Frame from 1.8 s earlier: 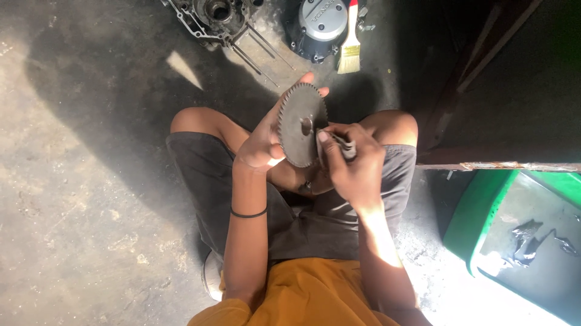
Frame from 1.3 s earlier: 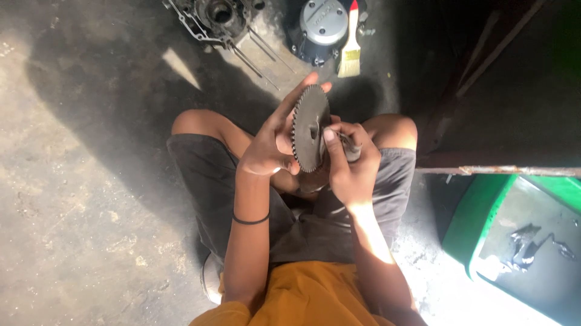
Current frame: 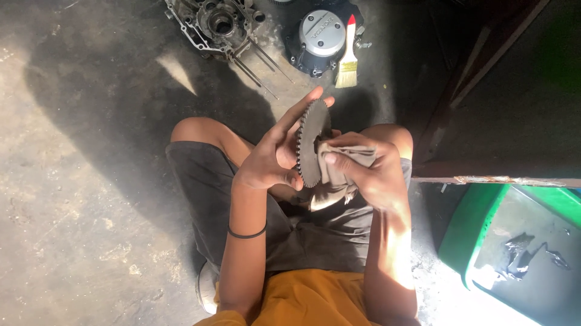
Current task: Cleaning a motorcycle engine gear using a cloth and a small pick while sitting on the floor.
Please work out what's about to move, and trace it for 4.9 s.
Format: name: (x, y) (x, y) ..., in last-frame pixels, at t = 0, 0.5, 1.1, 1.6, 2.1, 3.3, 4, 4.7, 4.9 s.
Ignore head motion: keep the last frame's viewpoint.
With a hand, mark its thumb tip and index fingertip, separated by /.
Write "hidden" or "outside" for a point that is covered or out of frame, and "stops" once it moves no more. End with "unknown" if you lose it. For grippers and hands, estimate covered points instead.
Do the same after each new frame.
toothed metal gear: (313, 143) (315, 147) (312, 144) (315, 147) (315, 143) (307, 147) (314, 147) (329, 149) (339, 149)
gray-brown cloth rag: (340, 172) (342, 163) (332, 167) (334, 159) (332, 163) (325, 154) (326, 178) (308, 167) (303, 163)
left hand: (299, 192)/(315, 90) (308, 199)/(323, 97) (315, 191)/(319, 94) (314, 198)/(323, 102) (321, 193)/(323, 97) (301, 118)/(324, 114) (320, 188)/(327, 113) (346, 180)/(334, 101) (323, 127)/(327, 108)
right hand: (326, 160)/(330, 144) (324, 157)/(331, 148) (318, 153)/(321, 151) (320, 145)/(327, 141) (317, 151)/(320, 162) (325, 137)/(324, 138) (309, 162)/(311, 167) (313, 161)/(332, 141) (336, 148)/(347, 131)

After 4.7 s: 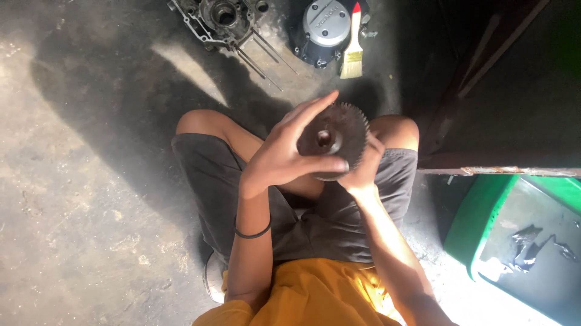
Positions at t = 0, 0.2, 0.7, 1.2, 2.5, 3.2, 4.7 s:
toothed metal gear: (331, 140) (341, 140) (351, 140) (360, 146) (369, 146) (309, 91) (329, 103)
gray-brown cloth rag: (310, 158) (304, 155) (305, 159) hidden hidden (366, 147) (348, 142)
left hand: (348, 171)/(337, 90) (325, 117)/(329, 99) (320, 116)/(329, 105) (315, 114)/(324, 107) (321, 143)/(327, 98) (281, 96)/(282, 74) (311, 114)/(308, 83)
right hand: (315, 152)/(335, 132) (338, 140)/(350, 121) (338, 142)/(352, 121) (341, 143)/(355, 126) (351, 134)/(368, 123) (356, 120)/(363, 123) (329, 116)/(344, 115)

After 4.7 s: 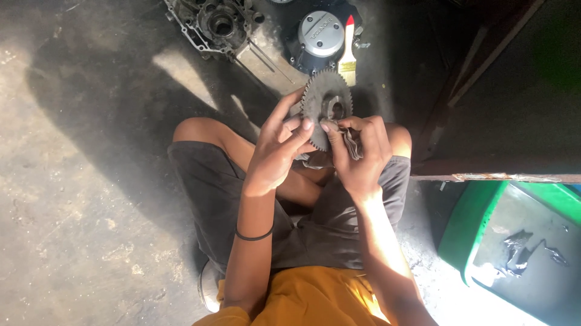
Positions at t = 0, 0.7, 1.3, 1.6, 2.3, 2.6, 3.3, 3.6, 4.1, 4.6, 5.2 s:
toothed metal gear: (327, 110) (317, 112) (316, 111) (318, 109) (314, 111) (320, 118) (316, 115) (319, 114) (324, 112) (334, 110) (322, 107)
gray-brown cloth rag: (345, 147) (343, 149) (338, 150) (340, 135) (342, 137) (346, 132) (348, 143) (347, 135) (349, 145) (357, 138) (342, 151)
left hand: (310, 120)/(306, 91) (301, 124)/(302, 92) (312, 133)/(304, 92) (328, 142)/(313, 97) (310, 120)/(308, 92) (325, 144)/(302, 94) (324, 148)/(310, 92) (331, 155)/(312, 88) (314, 126)/(318, 100) (340, 151)/(330, 106) (326, 138)/(315, 94)
right hand: (327, 122)/(341, 121) (325, 128)/(341, 126) (322, 122)/(335, 126) (329, 101)/(340, 109) (318, 120)/(332, 117) (325, 109)/(337, 113) (323, 124)/(337, 127) (324, 115)/(333, 112) (328, 121)/(330, 116) (339, 112)/(339, 125) (318, 153)/(332, 115)

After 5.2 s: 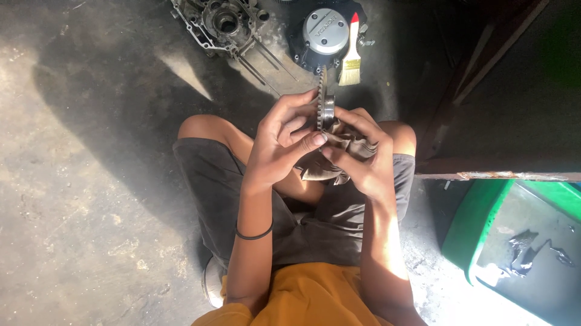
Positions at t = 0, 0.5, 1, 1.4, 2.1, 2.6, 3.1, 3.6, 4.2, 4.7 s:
toothed metal gear: (323, 105) (337, 107) (335, 106) (340, 110) (329, 111) (332, 106) (325, 124) (318, 126) (326, 135) (304, 130)
gray-brown cloth rag: (343, 149) (360, 142) (343, 155) (359, 143) (337, 151) (342, 152) (351, 146) (348, 143) (349, 142) (355, 146)
left hand: (327, 136)/(317, 92) (341, 155)/(334, 106) (340, 144)/(329, 98) (345, 150)/(337, 103) (333, 129)/(330, 98) (338, 131)/(330, 91) (341, 165)/(311, 71) (335, 169)/(312, 78) (336, 174)/(330, 90) (276, 149)/(309, 84)
right hand: (320, 151)/(333, 113) (341, 122)/(339, 118) (348, 120)/(342, 118) (343, 115)/(341, 115) (335, 117)/(333, 115) (334, 121)/(332, 119) (332, 125)/(329, 130) (324, 124)/(324, 129) (331, 118)/(331, 138) (365, 103)/(359, 117)

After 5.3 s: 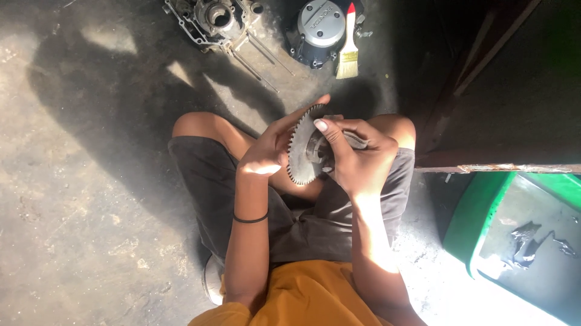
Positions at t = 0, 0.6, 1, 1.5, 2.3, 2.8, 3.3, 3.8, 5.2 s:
toothed metal gear: (310, 144) (296, 123) (295, 112) (301, 131) (306, 120) (303, 121) (305, 119) (305, 120) (287, 102)
gray-brown cloth rag: (347, 142) (335, 145) (332, 139) (344, 149) (329, 144) (331, 145) (325, 142) (349, 147) (342, 136)
left hand: (283, 164)/(320, 99) (265, 145)/(296, 71) (270, 141)/(291, 63) (271, 174)/(293, 78) (276, 155)/(300, 70) (263, 148)/(301, 70) (277, 157)/(298, 69) (255, 138)/(308, 65) (269, 106)/(268, 68)
right hand: (314, 122)/(324, 125) (325, 117)/(325, 112) (325, 118)/(323, 115) (342, 140)/(341, 140) (315, 153)/(318, 152) (324, 145)/(327, 143) (313, 154)/(314, 152) (342, 150)/(344, 144) (351, 128)/(358, 112)

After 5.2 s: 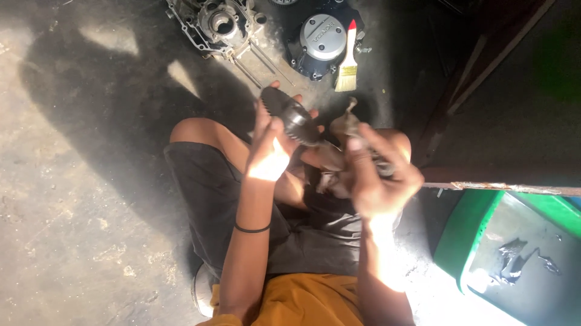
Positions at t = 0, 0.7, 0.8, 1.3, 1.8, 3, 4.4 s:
gray-brown cloth rag: (347, 152) (317, 148) (317, 152) (316, 157) (316, 156) (312, 163) (321, 159)
left hand: (274, 120)/(273, 83) (271, 103)/(308, 91) (278, 112)/(286, 92) (269, 103)/(289, 93) (277, 105)/(283, 91) (267, 98)/(295, 88) (263, 97)/(296, 100)
right hand: (355, 145)/(362, 130) (313, 142)/(311, 134) (312, 140)/(308, 131) (316, 137)/(316, 132) (304, 129)/(304, 123) (308, 134)/(309, 127) (316, 138)/(319, 129)

